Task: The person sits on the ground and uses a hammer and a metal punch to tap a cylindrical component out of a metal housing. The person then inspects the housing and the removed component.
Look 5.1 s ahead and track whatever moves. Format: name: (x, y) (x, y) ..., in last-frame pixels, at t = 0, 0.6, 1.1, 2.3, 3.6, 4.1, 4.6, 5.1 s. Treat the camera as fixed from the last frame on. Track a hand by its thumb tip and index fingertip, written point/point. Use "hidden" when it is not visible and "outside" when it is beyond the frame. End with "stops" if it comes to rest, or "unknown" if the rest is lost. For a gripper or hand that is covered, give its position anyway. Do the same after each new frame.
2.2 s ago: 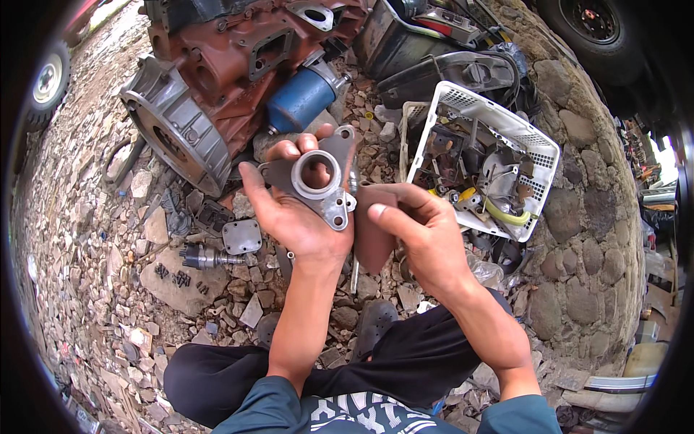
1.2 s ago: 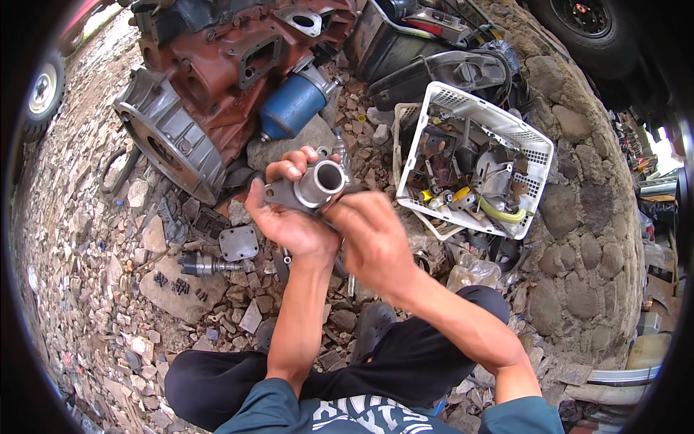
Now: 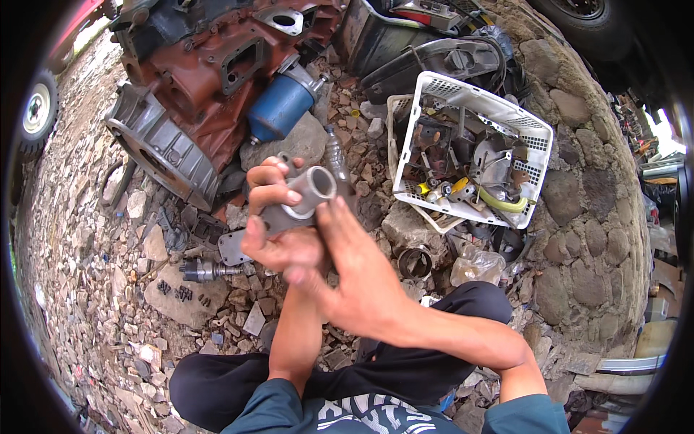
silver metal flanged pipe housing: (300, 202) (263, 118) (268, 151) (230, 146) (227, 162) (189, 153) (206, 154) (229, 164)
reddish-brown piece of sandpaper: hidden (301, 134) (322, 109) (271, 131) (274, 146) (294, 152) (282, 141) (282, 127)
left hand: (248, 221)/(290, 197) (201, 122)/(221, 73) (247, 107)/(284, 128) (194, 127)/(241, 131) (182, 129)/(230, 128) (133, 142)/(184, 128) (153, 136)/(204, 118) (193, 135)/(229, 128)
right hand: (287, 278)/(326, 203) (300, 164)/(300, 135) (327, 155)/(305, 134) (281, 175)/(251, 126) (287, 188)/(243, 137) (315, 174)/(271, 133) (286, 178)/(258, 114) (281, 171)/(256, 127)

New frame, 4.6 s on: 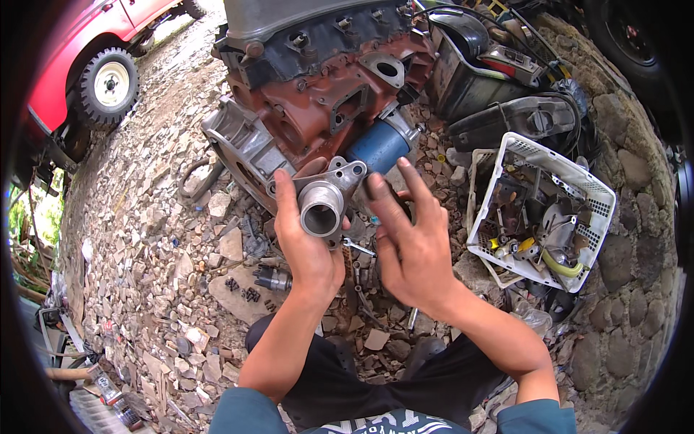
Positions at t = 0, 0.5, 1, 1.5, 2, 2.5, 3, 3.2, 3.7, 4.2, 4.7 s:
silver metal flanged pipe housing: (323, 200) (342, 211) (329, 207) (349, 221) (373, 226) (384, 230) (326, 203) (330, 208) (356, 233) (371, 254) (374, 261)
reddish-brown piece of sandpaper: (393, 204) (391, 188) (398, 208) (392, 194) (411, 188) (418, 183) (412, 226) (412, 220) (412, 199) (425, 226) (428, 229)
left hand: (276, 174)/(322, 166) (313, 180)/(344, 179) (304, 173)/(340, 180) (327, 171)/(358, 195) (347, 176)/(373, 197) (360, 183)/(382, 209) (286, 166)/(330, 170) (283, 172)/(331, 173) (303, 199)/(351, 187) (313, 236)/(364, 204) (312, 250)/(365, 214)
right hand: (389, 233)/(377, 180) (384, 224)/(370, 185) (383, 234)/(364, 196) (394, 236)/(370, 186) (396, 233)/(384, 180) (405, 227)/(392, 173) (403, 258)/(389, 217) (430, 234)/(420, 190) (427, 221)/(411, 196) (418, 252)/(406, 219) (418, 255)/(412, 236)

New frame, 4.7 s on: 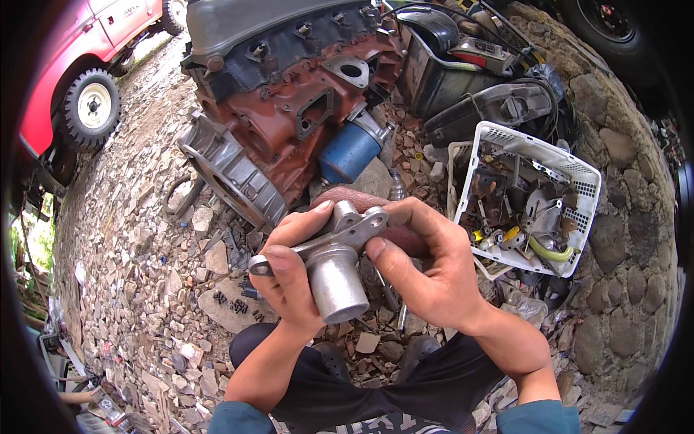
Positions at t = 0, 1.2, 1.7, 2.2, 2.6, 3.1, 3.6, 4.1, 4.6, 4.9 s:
silver metal flanged pipe housing: (331, 258) (351, 241) (344, 235) (349, 237) (353, 239) (358, 243) (368, 245) (357, 239) (367, 245) (377, 244)
reddish-brown piece of sandpaper: (385, 221) (413, 228) (417, 232) (418, 233) (420, 231) (368, 199) (365, 195) (380, 200) (365, 197) (372, 194)
left hand: (266, 250)/(321, 212) (297, 218)/(350, 197) (283, 202)/(345, 189) (292, 203)/(349, 191) (304, 218)/(347, 193) (325, 257)/(347, 197) (341, 276)/(350, 204) (323, 260)/(338, 194) (354, 271)/(353, 206) (361, 260)/(356, 201)
right hand: (377, 249)/(370, 230) (394, 242)/(389, 209) (396, 240)/(392, 214) (396, 238)/(397, 221) (397, 236)/(395, 220) (391, 227)/(384, 221) (394, 219)/(386, 224) (392, 217)/(381, 211) (396, 216)/(386, 218) (396, 215)/(389, 214)

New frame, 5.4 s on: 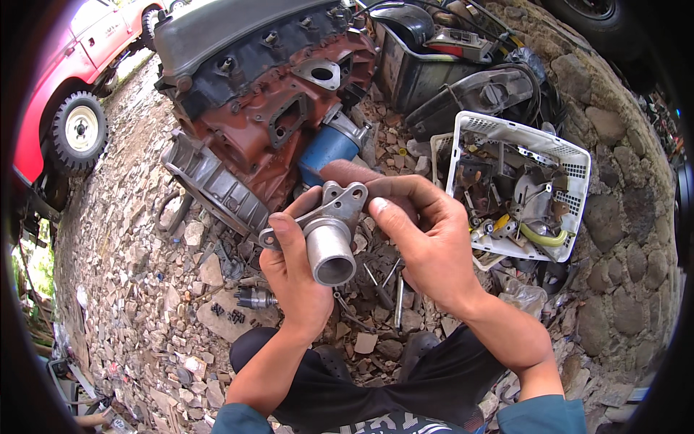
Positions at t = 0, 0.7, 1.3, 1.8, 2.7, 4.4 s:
silver metal flanged pipe housing: (327, 232) (323, 243) (329, 249) (324, 227) (328, 233) (344, 250)
reddish-brown piece of sandpaper: (365, 184) (390, 186) (371, 224) (386, 214) (362, 227) (377, 234)
left hand: (271, 216)/(313, 192) (258, 211)/(322, 203) (266, 202)/(339, 218) (275, 191)/(332, 201) (315, 213)/(331, 202) (369, 244)/(369, 231)
right hand: (378, 203)/(369, 193) (400, 208)/(415, 160) (373, 242)/(394, 219) (380, 205)/(381, 183) (368, 227)/(368, 197) (383, 221)/(374, 191)

